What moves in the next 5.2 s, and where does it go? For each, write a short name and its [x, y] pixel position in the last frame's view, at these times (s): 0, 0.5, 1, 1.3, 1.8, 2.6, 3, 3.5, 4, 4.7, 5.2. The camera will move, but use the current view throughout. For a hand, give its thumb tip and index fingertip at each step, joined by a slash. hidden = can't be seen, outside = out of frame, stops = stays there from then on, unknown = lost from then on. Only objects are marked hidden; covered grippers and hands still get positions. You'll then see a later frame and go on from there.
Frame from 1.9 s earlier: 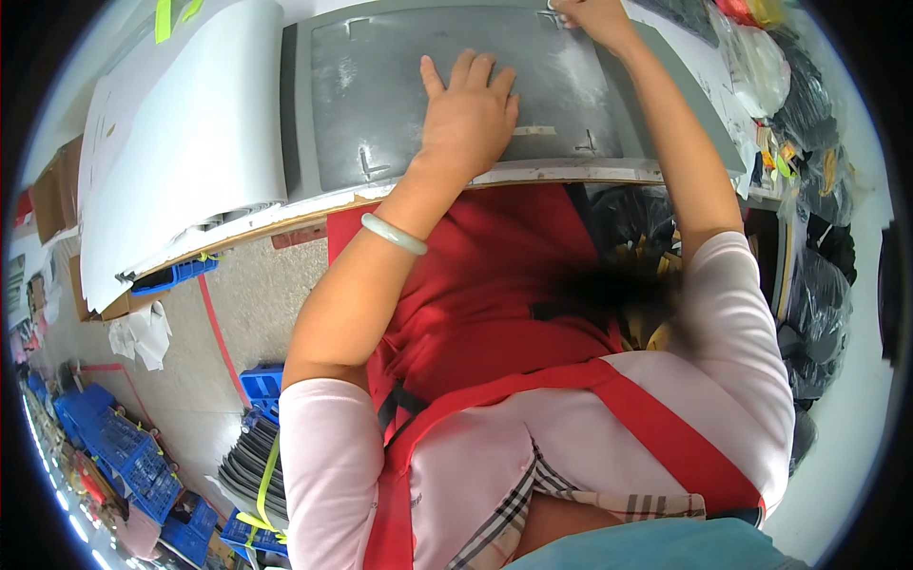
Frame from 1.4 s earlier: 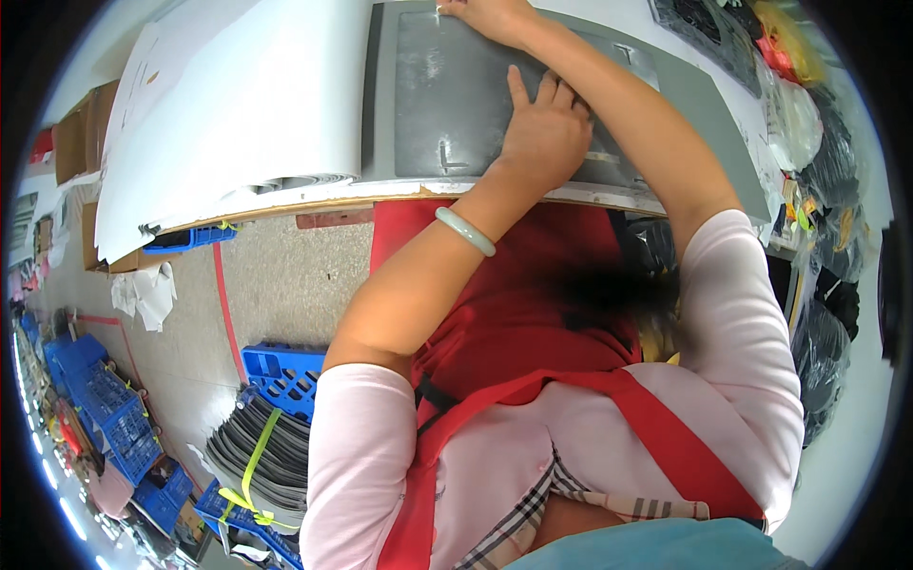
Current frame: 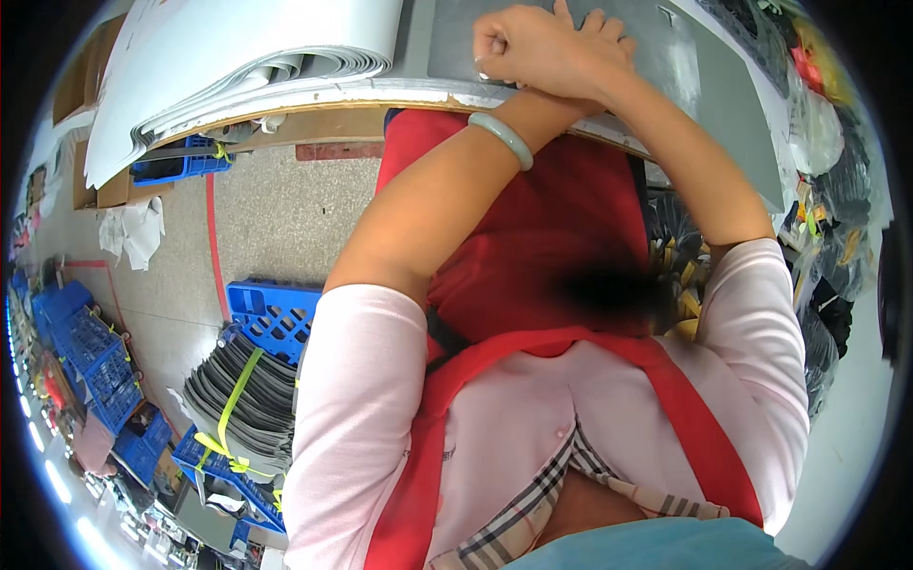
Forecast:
gray template with corner slots: [578, 50] [578, 50] [578, 50] [578, 50] [586, 42] [603, 53] [626, 33] [617, 40] [619, 53] [573, 47] [573, 57]
small white chalk piece: [482, 74] [481, 69] [682, 58] [683, 51] [702, 52] hidden hidden hidden hidden hidden hidden
gray sheet with white backing: [621, 64] [621, 64] [621, 64] [621, 64] [621, 64] [621, 64] [567, 85] outside outside outside outside
left hand: [627, 72]/[624, 46] [625, 71]/[619, 45] [625, 62]/[618, 45] [620, 62]/[611, 45] [657, 141]/[687, 129] [558, 91]/[562, 75] [667, 115]/[676, 110] [649, 34]/[651, 20] [134, 68]/[142, 73] [460, 66]/[470, 40] [473, 83]/[469, 61]
right hand: [496, 56]/[508, 47] [498, 68]/[510, 59] [680, 51]/[684, 51] [686, 54]/[685, 52] [701, 61]/[697, 56] [718, 66]/[709, 49] [743, 73]/[737, 57] [720, 99]/[708, 84] [726, 106]/[715, 93] [688, 47]/[687, 50] [687, 51]/[688, 55]

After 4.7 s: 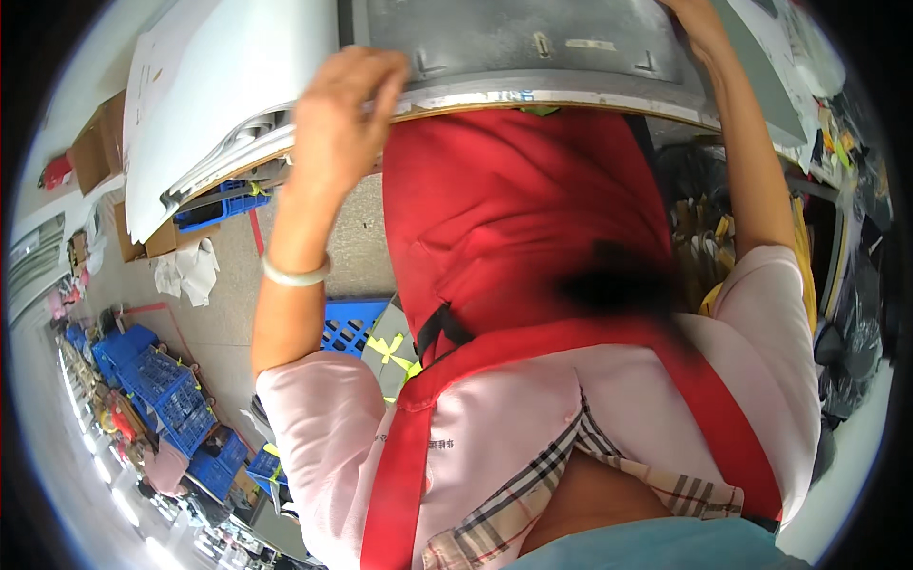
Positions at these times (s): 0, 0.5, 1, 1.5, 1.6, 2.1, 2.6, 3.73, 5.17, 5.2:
small white chalk piece: hidden hidden hidden hidden hidden hidden [633, 32] [649, 76] outside outside
left hand: [401, 80]/[400, 56] [431, 88]/[421, 69] [429, 88]/[419, 74] [426, 90]/[416, 79] [427, 90]/[417, 79] [538, 47]/[527, 27] [559, 13]/outside [563, 12]/outside [567, 19]/outside [568, 19]/outside
right hand: outside outside outside outside outside outside/[653, 0] [643, 30]/[641, 35] [654, 62]/[660, 69] outside outside

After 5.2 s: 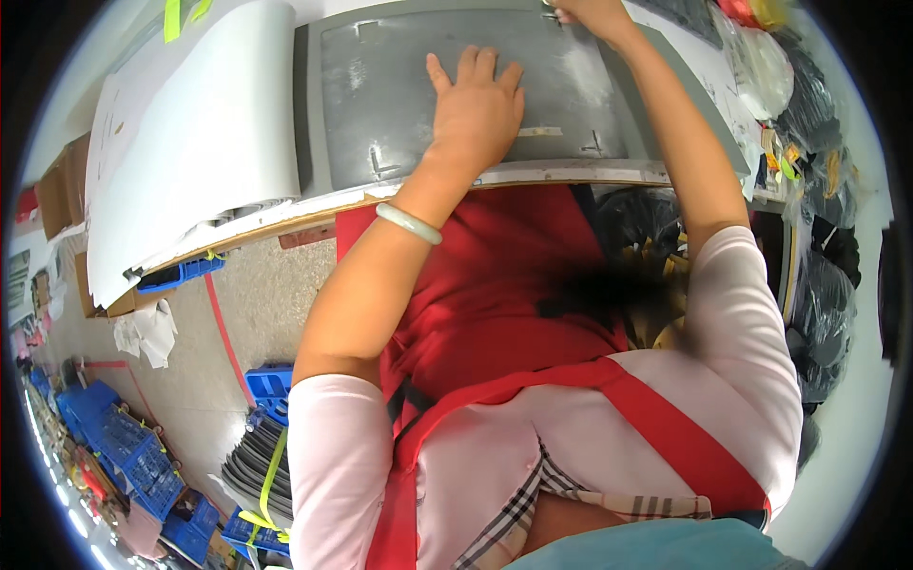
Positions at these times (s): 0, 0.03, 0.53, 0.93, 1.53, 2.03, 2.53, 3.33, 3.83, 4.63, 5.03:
gray template with corner slots: [471, 94] [471, 94] [471, 94] [471, 94] [471, 94] [471, 94] [471, 94] [484, 73] [500, 70] [529, 86] [542, 92]
small white chalk piece: [556, 13] [550, 9] [368, 21] [377, 55] [397, 123] [380, 160] [395, 153] [584, 43] hidden hidden hidden
left hand: [517, 91]/[515, 66] [518, 91]/[516, 66] [529, 93]/[518, 63] [529, 92]/[517, 58] [531, 91]/[526, 66] [524, 85]/[515, 56] [527, 88]/[517, 61] [529, 86]/[528, 67] [451, 155]/[450, 137] [439, 154]/[431, 138] [453, 160]/[440, 144]
right hand: [546, 3]/[548, 7] outside [372, 17]/[379, 17] [378, 9]/[378, 13] [398, 112]/[406, 113] [382, 147]/[398, 127] [406, 128]/[422, 116] [593, 46]/[589, 47] [605, 38]/[598, 32] [605, 41]/[600, 38] [606, 42]/[602, 43]

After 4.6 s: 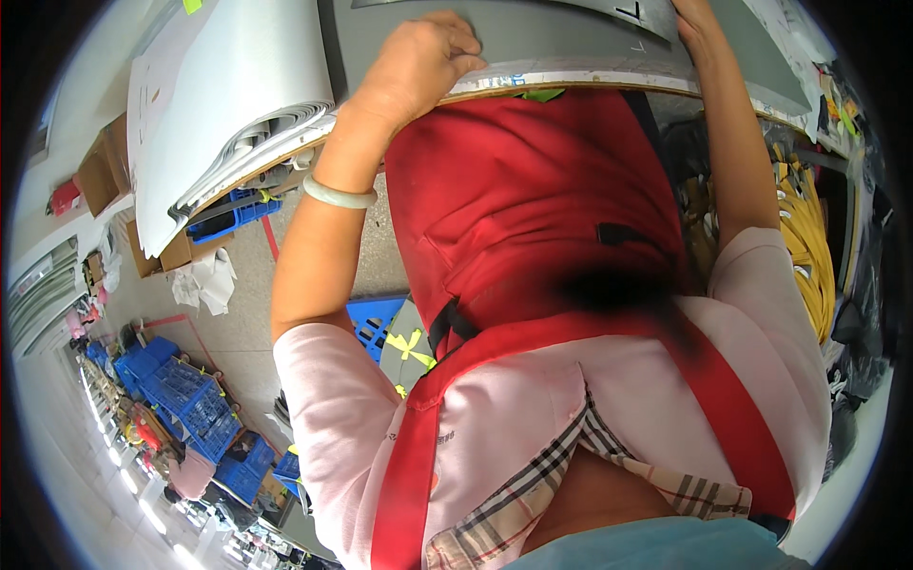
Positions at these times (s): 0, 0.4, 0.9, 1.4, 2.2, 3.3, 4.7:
gray template with corner slots: [571, 4] [584, 9] [578, 10] outside outside outside [483, 10]
small white chalk piece: hidden hidden hidden hidden [708, 10] outside hidden
gray sheet with white backing: [556, 36] [556, 36] [556, 36] [562, 21] [383, 10] [234, 66] [234, 66]
left hand: [477, 58]/[467, 45] [490, 61]/[476, 47] [453, 60]/[481, 39] [657, 56]/[673, 48] outside [260, 79]/[255, 59] [418, 77]/[405, 53]
right hand: outside outside outside outside [707, 11]/[698, 4] outside outside

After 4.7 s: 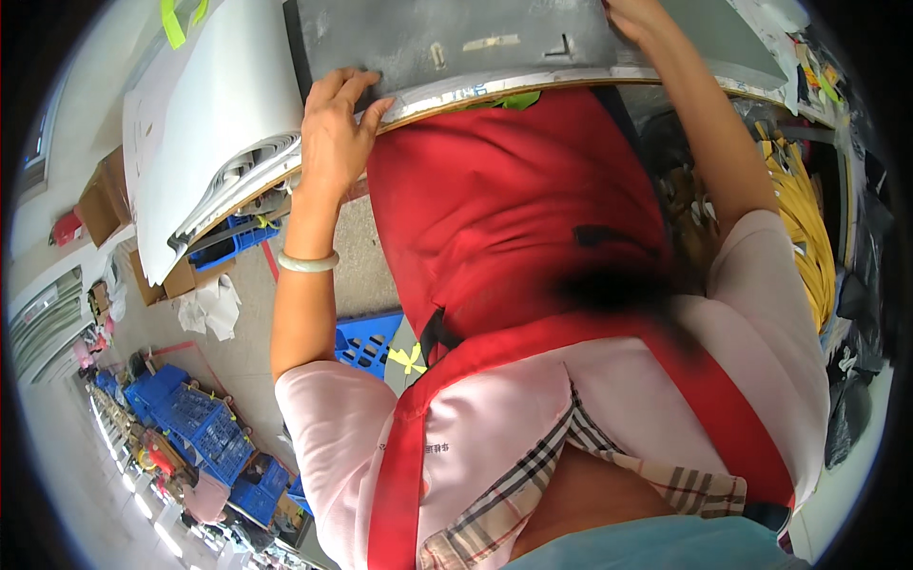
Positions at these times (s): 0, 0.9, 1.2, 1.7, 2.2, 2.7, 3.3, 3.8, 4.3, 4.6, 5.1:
gray template with corner slots: [442, 26] [467, 34] [471, 36] [466, 24] [472, 27] [467, 18] stops
small white chalk piece: hidden hidden hidden hidden hidden hidden hidden [591, 37] [601, 29] outside outside
left hand: [387, 97]/[372, 76] [411, 89]/[406, 74] [411, 89]/[408, 73] [406, 91]/[403, 75] [445, 72]/[434, 56] [504, 9]/[494, 10] [507, 9]/outside [502, 10]/outside [501, 10]/outside [502, 15]/outside [505, 20]/outside
right hand: outside outside outside outside outside outside outside [599, 36]/[603, 36] [601, 28]/[610, 34] outside/[605, 8] outside

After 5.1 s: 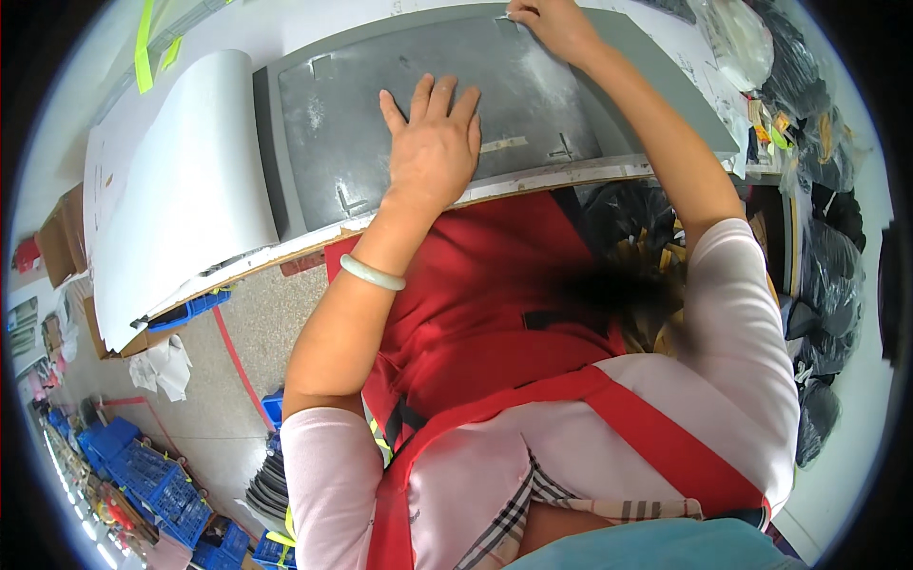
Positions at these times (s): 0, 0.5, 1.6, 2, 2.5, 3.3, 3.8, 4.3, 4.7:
gray template with corner slots: [431, 110] [431, 110] [431, 110] [431, 110] [431, 110] [431, 110] [464, 93] [443, 87] [441, 94]
small white chalk piece: [509, 14] [514, 14] [383, 43] [333, 64] [350, 181] [364, 177] [577, 38] hidden hidden
left hand: [472, 119]/[471, 89] [475, 117]/[472, 89] [487, 114]/[480, 86] [490, 112]/[476, 84] [496, 115]/[479, 94] [489, 110]/[478, 76] [480, 109]/[473, 88] [475, 178]/[475, 153] [434, 171]/[437, 150]
right hand: [512, 14]/[515, 15] [520, 8]/[522, 12] [334, 38]/[340, 37] [332, 51]/[340, 58] [353, 170]/[362, 162] [370, 181]/[373, 172] [583, 35]/[578, 33] [555, 31]/[551, 26] [556, 36]/[550, 29]

